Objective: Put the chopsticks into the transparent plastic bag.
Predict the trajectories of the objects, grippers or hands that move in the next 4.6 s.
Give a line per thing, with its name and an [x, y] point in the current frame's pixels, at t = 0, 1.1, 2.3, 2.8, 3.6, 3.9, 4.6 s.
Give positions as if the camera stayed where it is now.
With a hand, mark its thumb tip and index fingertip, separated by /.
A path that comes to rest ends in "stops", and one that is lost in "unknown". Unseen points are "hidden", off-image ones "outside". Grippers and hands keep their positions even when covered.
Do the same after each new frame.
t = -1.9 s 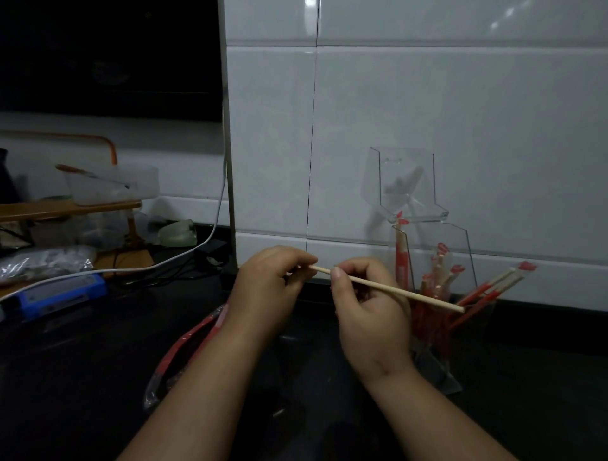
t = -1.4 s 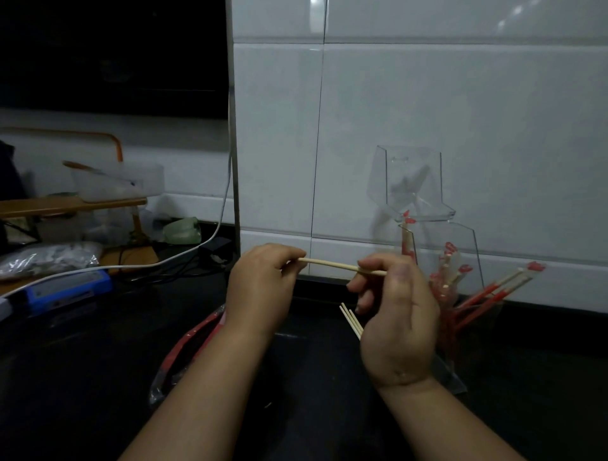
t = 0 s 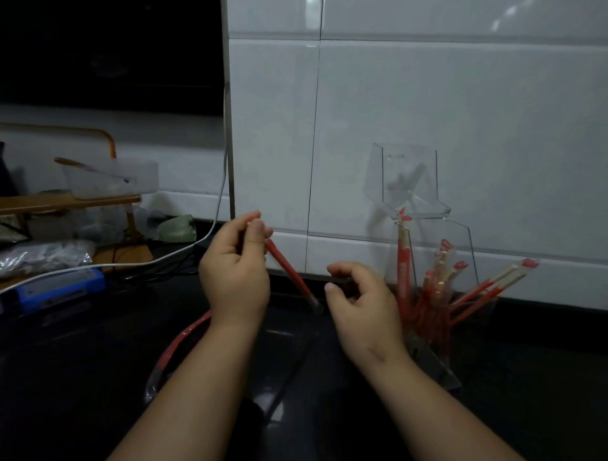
wooden chopstick: [280, 259] [285, 273] [495, 121] [436, 181] hidden hidden hidden
red and clear plastic chopstick sleeve: [283, 263] [285, 273] [493, 122] [435, 182] [457, 286] stops
left hand: [253, 221]/[258, 210] [219, 224]/[236, 235] [325, 290]/[318, 288] [325, 287]/[317, 288] [289, 285]/[302, 281] [256, 296]/[259, 289] [239, 304]/[244, 296]
right hand: [329, 284]/[326, 268] [310, 294]/[314, 284] [442, 172]/[446, 172] [437, 197]/[442, 197] [354, 254]/[343, 246] [346, 319]/[332, 308] [349, 331]/[341, 325]

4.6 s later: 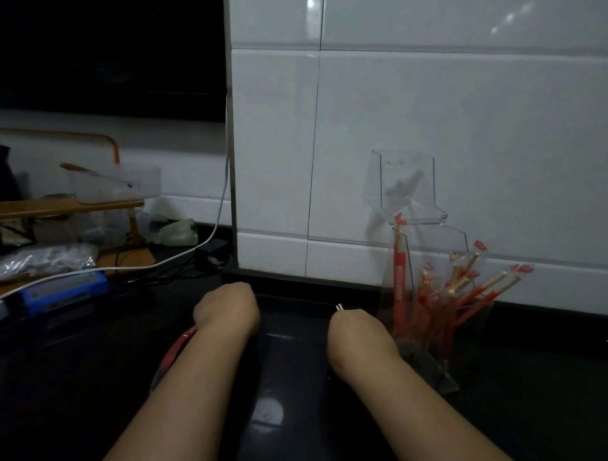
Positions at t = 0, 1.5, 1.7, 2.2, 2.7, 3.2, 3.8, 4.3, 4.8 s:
wooden chopstick: hidden [327, 297] [326, 323] [332, 319] [325, 323] [406, 310] [392, 305] [351, 283] [320, 266]
red and clear plastic chopstick sleeve: hidden [294, 290] [278, 298] [309, 295] [301, 295] [297, 283] [298, 294] hidden hidden
left hand: [240, 307]/[245, 299] [292, 294]/[289, 282] [290, 272]/[291, 269] [307, 273]/[305, 268] [296, 246]/[296, 237] [298, 254]/[301, 242] [300, 260]/[304, 250] [292, 262]/[293, 251] [308, 263]/[307, 254]
right hand: [348, 334]/[340, 329] [330, 304]/[310, 294] [329, 299]/[320, 288] [308, 302]/[322, 304] [307, 303]/[315, 306] [357, 266]/[351, 266] [341, 271]/[336, 274] [396, 264]/[359, 267] [377, 262]/[343, 261]

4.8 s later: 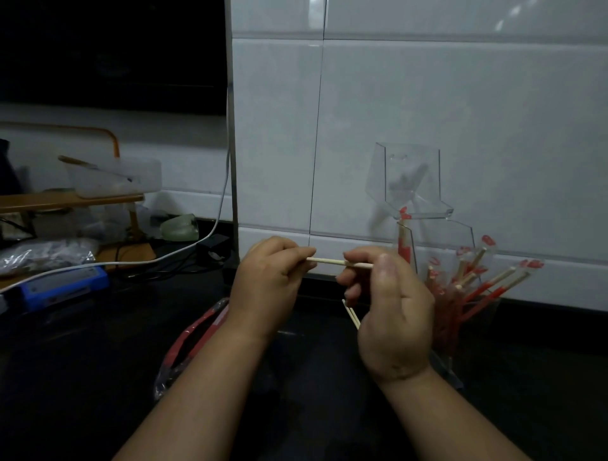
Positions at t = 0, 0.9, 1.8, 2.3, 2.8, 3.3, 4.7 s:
wooden chopstick: [323, 260] [325, 268] [285, 280] [293, 283] [331, 251] [472, 186] hidden
red and clear plastic chopstick sleeve: hidden hidden [285, 280] [293, 283] [331, 251] [472, 186] hidden
left hand: [310, 258]/[309, 249] [324, 260]/[324, 250] [237, 226]/[241, 235] [265, 236]/[267, 231] [256, 226]/[273, 234] [269, 231]/[284, 240] [308, 270]/[317, 269]
right hand: [382, 256]/[347, 255] [332, 266]/[344, 276] [315, 301]/[315, 304] [309, 300]/[308, 303] [325, 266]/[325, 266] [427, 204]/[424, 201] [376, 245]/[366, 250]

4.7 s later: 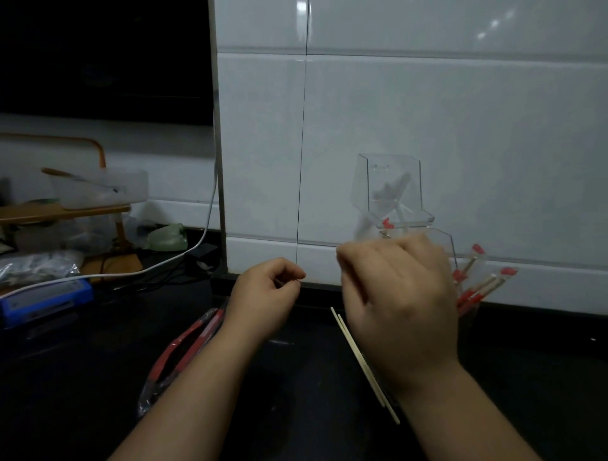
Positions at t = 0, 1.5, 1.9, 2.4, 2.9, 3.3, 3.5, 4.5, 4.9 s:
wooden chopstick: [358, 358] [358, 358] [358, 358] [358, 358] [320, 346] [313, 330] [311, 333] [312, 316] [327, 294]
red and clear plastic chopstick sleeve: [197, 347] [267, 308] [268, 307] [267, 309] [268, 311] [276, 297] [277, 277] [291, 292] [284, 288]
left hand: [294, 280]/[304, 279] [260, 313]/[263, 308] [258, 314]/[262, 309] [255, 322]/[263, 306] [261, 315]/[262, 311] [272, 301]/[279, 301] [273, 279]/[277, 277] [290, 263]/[296, 255] [275, 252]/[273, 245]
right hand: [357, 256]/[348, 261] [334, 347]/[329, 344] [332, 350]/[328, 348] [333, 346]/[331, 343] [335, 345]/[327, 335] [315, 331]/[322, 306] [305, 318]/[305, 315] [290, 311]/[295, 319] [311, 286]/[309, 295]

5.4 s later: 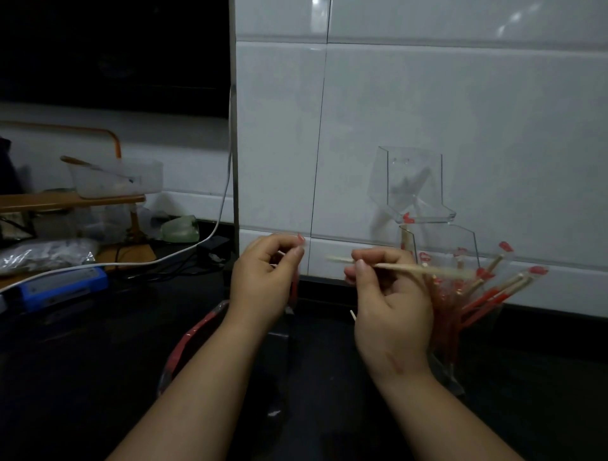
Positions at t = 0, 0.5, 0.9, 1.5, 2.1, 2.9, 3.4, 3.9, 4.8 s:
wooden chopstick: [403, 267] [415, 264] [419, 265] [414, 262] [356, 263] [332, 270] [334, 271] [283, 275] [303, 264]
red and clear plastic chopstick sleeve: [295, 287] [309, 253] [311, 254] [312, 259] [321, 263] [331, 270] [334, 271] [283, 275] [303, 264]
left hand: [296, 247]/[304, 241] [301, 257]/[306, 254] [302, 259]/[306, 255] [304, 261]/[309, 255] [314, 267]/[315, 260] [323, 271]/[325, 267] [327, 270]/[327, 267] [240, 233]/[233, 218] [256, 230]/[246, 215]
right hand: [360, 261]/[358, 257] [379, 251]/[373, 250] [381, 251]/[379, 249] [377, 252]/[374, 251] [354, 252]/[359, 250] [343, 265]/[347, 267] [345, 266]/[349, 274] [324, 290]/[317, 285] [321, 280]/[316, 280]

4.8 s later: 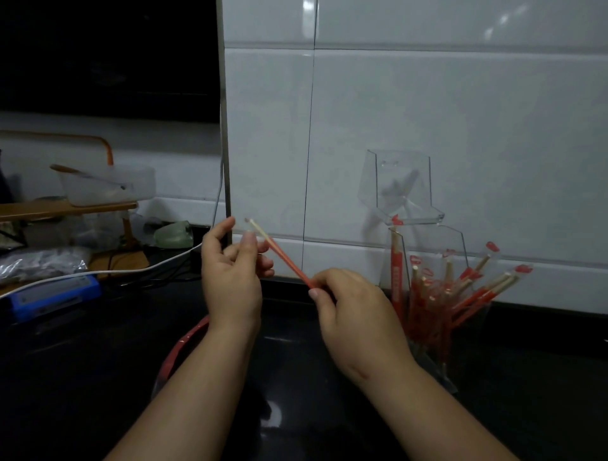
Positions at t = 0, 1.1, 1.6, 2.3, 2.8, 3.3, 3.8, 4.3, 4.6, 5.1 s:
wooden chopstick: [295, 268] [419, 216] hidden hidden hidden hidden hidden hidden hidden hidden
red and clear plastic chopstick sleeve: [295, 268] [419, 216] hidden hidden hidden hidden hidden hidden hidden hidden
wooden chopstick: [346, 321] [346, 321] [346, 321] [332, 319] [327, 319] [319, 334] [344, 363] [328, 330] [373, 292] [389, 289]
red and clear plastic chopstick sleeve: [175, 351] [175, 351] [175, 351] [175, 351] [253, 371] [277, 325] [281, 322] [266, 346] stops
left hand: [248, 235]/[236, 220] [341, 295]/[340, 277] [324, 285]/[330, 275] [275, 276]/[281, 268] [253, 319]/[268, 306] [284, 319]/[266, 319] [288, 327]/[272, 322] [291, 276]/[296, 264] [290, 267]/[297, 263] [298, 269]/[304, 268]
right hand: [312, 283]/[307, 284] [435, 204]/[439, 194] [451, 192]/[440, 199] [335, 295]/[326, 289] [346, 345]/[340, 335] [337, 343]/[330, 317] [327, 313]/[318, 304] [341, 298]/[319, 280] [335, 272]/[330, 271] [346, 265]/[337, 274]

